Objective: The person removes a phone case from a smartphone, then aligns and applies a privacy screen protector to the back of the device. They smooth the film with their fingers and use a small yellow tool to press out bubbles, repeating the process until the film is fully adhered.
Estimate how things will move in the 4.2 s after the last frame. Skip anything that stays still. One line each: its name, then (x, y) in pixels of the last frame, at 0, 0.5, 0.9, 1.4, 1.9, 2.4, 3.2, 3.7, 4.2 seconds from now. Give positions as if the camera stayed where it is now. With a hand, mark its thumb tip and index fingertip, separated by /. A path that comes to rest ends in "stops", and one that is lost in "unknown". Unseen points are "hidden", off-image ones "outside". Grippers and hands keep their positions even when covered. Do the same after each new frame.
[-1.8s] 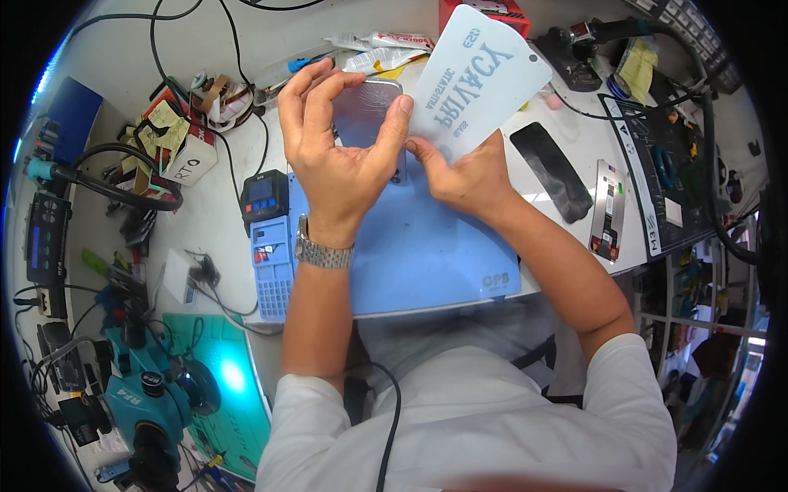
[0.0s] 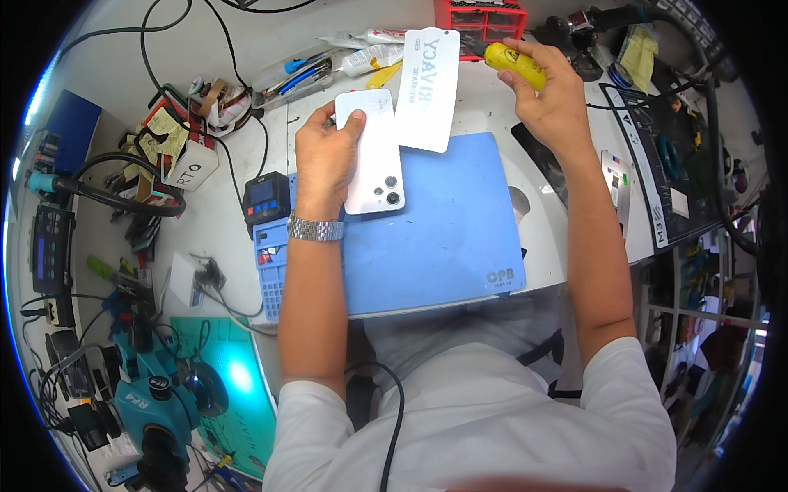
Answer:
silver smartphone: (369, 150) (367, 153) (370, 154) (364, 145) (382, 130) stops
white PRIVACY plastic sheet: (427, 90) (425, 109) (427, 109) (420, 105) (474, 69) (480, 80) (475, 83) (472, 86) (468, 89)
yellow applicator bottle: (515, 65) (477, 115) (466, 124) (493, 86) (538, 92) stops
left hand: (362, 116)/(342, 110) (362, 115)/(340, 109) (365, 115)/(344, 108) (356, 105)/(339, 101) (370, 96)/(357, 78) (374, 96)/(361, 78) (376, 96)/(361, 78) (374, 96)/(359, 79) (368, 94)/(355, 80)
right hand: (510, 77)/(511, 47) (476, 119)/(469, 97) (462, 134)/(455, 111) (484, 93)/(493, 62) (424, 134)/(429, 113) (432, 138)/(435, 120) (427, 143)/(431, 123) (428, 144)/(431, 127) (424, 154)/(427, 132)

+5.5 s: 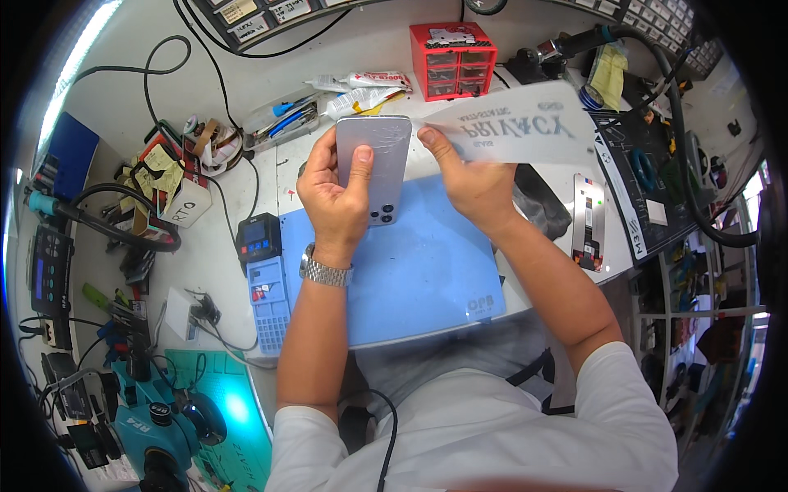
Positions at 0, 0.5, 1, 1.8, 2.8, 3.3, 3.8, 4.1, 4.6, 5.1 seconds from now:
silver smartphone: (377, 172) (364, 168) (356, 169) (362, 166) (366, 166) (365, 165) (377, 156) (394, 157) (394, 170) (373, 138)
white PRIVACY plastic sheet: (507, 125) (472, 105) (441, 128) (446, 131) (444, 125) (438, 128) (474, 104) (484, 86) (451, 102) (482, 121)
left hand: (367, 149)/(351, 124) (401, 162)/(360, 117) (376, 147)/(330, 115) (363, 140)/(325, 120) (367, 139)/(333, 119) (364, 139)/(331, 120) (412, 166)/(349, 110) (431, 190)/(367, 116) (401, 193)/(401, 120) (376, 155)/(328, 129)
right hand: (424, 134)/(433, 124) (406, 164)/(411, 142) (401, 188)/(400, 167) (398, 184)/(404, 173) (397, 183)/(405, 174) (400, 185)/(407, 176) (418, 146)/(422, 137) (436, 133)/(442, 114) (432, 159)/(429, 131) (429, 157)/(435, 138)

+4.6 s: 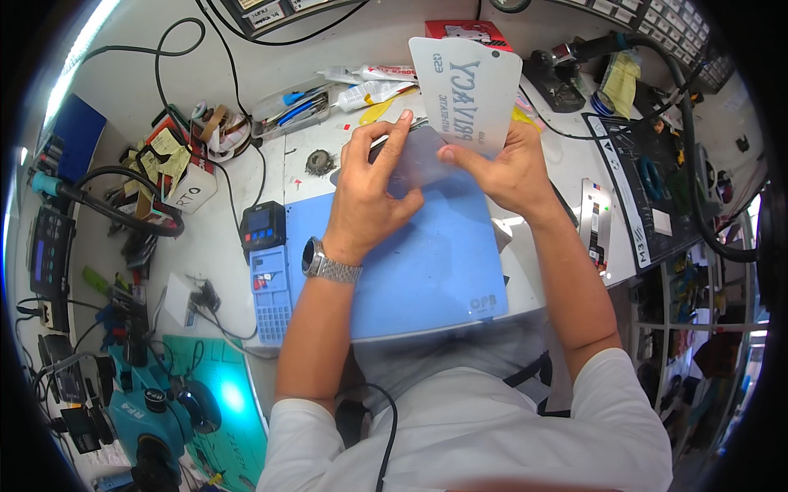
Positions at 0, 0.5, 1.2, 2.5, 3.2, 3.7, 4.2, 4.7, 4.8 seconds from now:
silver smartphone: (404, 164) (384, 130) (345, 140) (417, 187) (425, 204) (426, 213) (406, 198) stops
white PRIVACY plastic sheet: (465, 98) (495, 120) (443, 204) (468, 96) (451, 99) (427, 120) (444, 114) (427, 116) (423, 118)
left hand: (409, 187)/(413, 114) (387, 148)/(339, 120) (369, 150)/(293, 115) (407, 219)/(407, 138) (409, 235)/(427, 159) (410, 240)/(434, 167) (391, 226)/(400, 170) (394, 227)/(409, 172) (394, 227)/(409, 172)
right hand: (443, 155)/(442, 127) (440, 153)/(447, 133) (419, 200)/(412, 180) (436, 146)/(439, 133) (440, 149)/(439, 138) (434, 160)/(434, 145) (452, 170)/(457, 149) (455, 167)/(463, 157) (456, 166)/(465, 157)

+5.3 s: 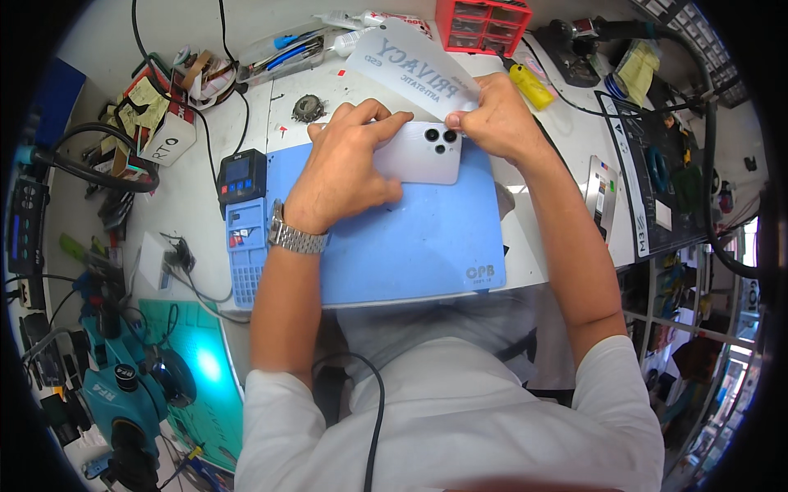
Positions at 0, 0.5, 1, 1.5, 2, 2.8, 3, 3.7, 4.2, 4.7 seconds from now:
silver smartphone: (406, 154) (405, 151) (406, 152) (408, 154) (406, 154) (402, 145) (401, 143) (395, 116) (399, 106) (340, 108)
white PRIVACY plastic sheet: (411, 70) (384, 76) (383, 80) (416, 56) (451, 56) (467, 73) (464, 76) (465, 52) (482, 47) (403, 81)
left hand: (388, 182)/(406, 121) (388, 180)/(399, 122) (389, 178)/(398, 121) (390, 180)/(403, 125) (393, 181)/(399, 122) (392, 174)/(387, 119) (395, 174)/(387, 114) (401, 152)/(372, 88) (415, 117)/(394, 91) (292, 78)/(330, 66)
right hand: (452, 117)/(457, 108) (425, 114)/(425, 99) (418, 115)/(420, 100) (434, 114)/(445, 107) (451, 113)/(463, 105) (458, 131)/(466, 133) (455, 137)/(463, 140) (443, 109)/(448, 96) (443, 77)/(436, 84) (405, 122)/(405, 135)

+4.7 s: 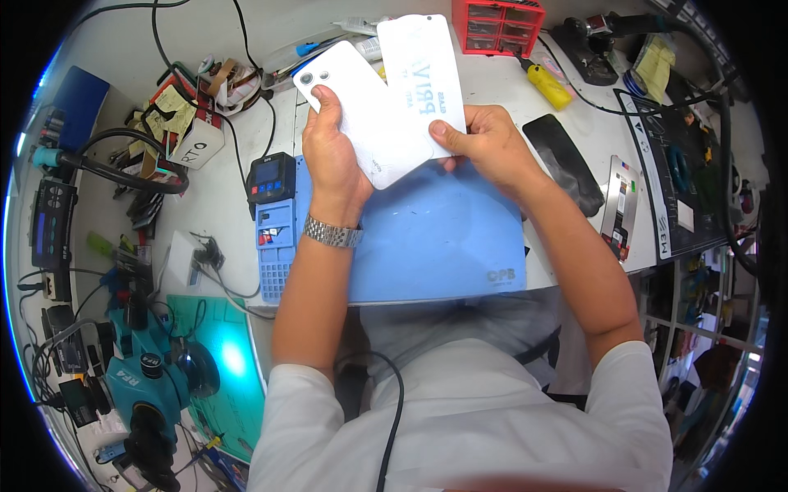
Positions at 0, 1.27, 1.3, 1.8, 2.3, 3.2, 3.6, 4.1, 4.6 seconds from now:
silver smartphone: (363, 113) (390, 103) (396, 103) (407, 104) (402, 101) (415, 95) (412, 102) (426, 125) (428, 127)
white PRIVACY plastic sheet: (422, 86) (424, 99) (428, 97) (434, 98) (435, 102) (402, 64) (437, 41) (563, 45) (556, 49)
left hand: (314, 85)/(351, 73) (291, 100)/(322, 76) (296, 98)/(326, 77) (318, 94)/(354, 81) (311, 100)/(346, 85) (435, 113)/(383, 84) (407, 109)/(379, 99) (399, 121)/(385, 110) (392, 124)/(381, 118)
right hand: (426, 125)/(427, 138) (420, 123)/(413, 142) (426, 118)/(420, 136) (421, 135)/(420, 134) (415, 143)/(417, 143) (454, 119)/(462, 118) (458, 94)/(460, 96) (503, 88)/(483, 79) (492, 93)/(474, 86)

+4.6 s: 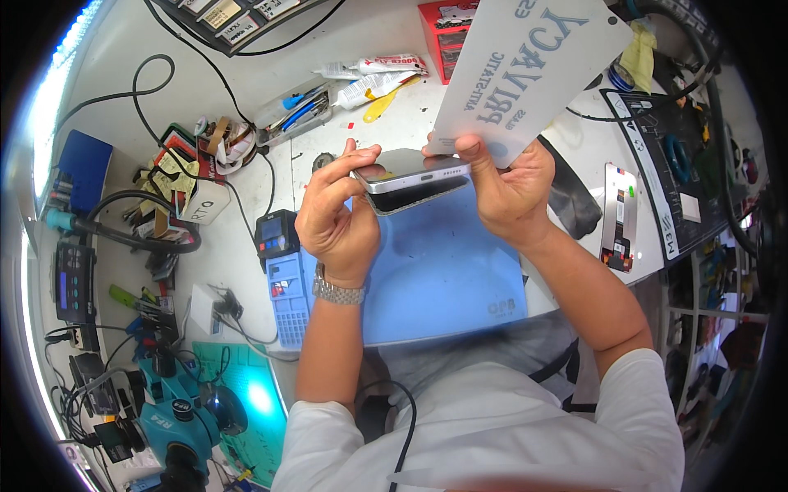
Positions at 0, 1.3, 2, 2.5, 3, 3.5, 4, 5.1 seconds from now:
silver smartphone: (410, 176) (376, 146) (382, 147) (391, 143) (387, 143) (387, 146) stops
white PRIVACY plastic sheet: (523, 74) (470, 80) (455, 93) (454, 93) (452, 99) (452, 105) (427, 111) (443, 100)
left hand: (376, 177)/(363, 176) (356, 148)/(346, 150) (361, 146)/(353, 145) (371, 139)/(360, 136) (366, 141)/(356, 138) stops
right hand: (464, 137)/(447, 129) (436, 133)/(436, 120) (434, 156)/(432, 142) (435, 155)/(436, 140) (432, 161)/(432, 145) (432, 164)/(434, 149) (431, 177)/(434, 158) (428, 161)/(426, 150)

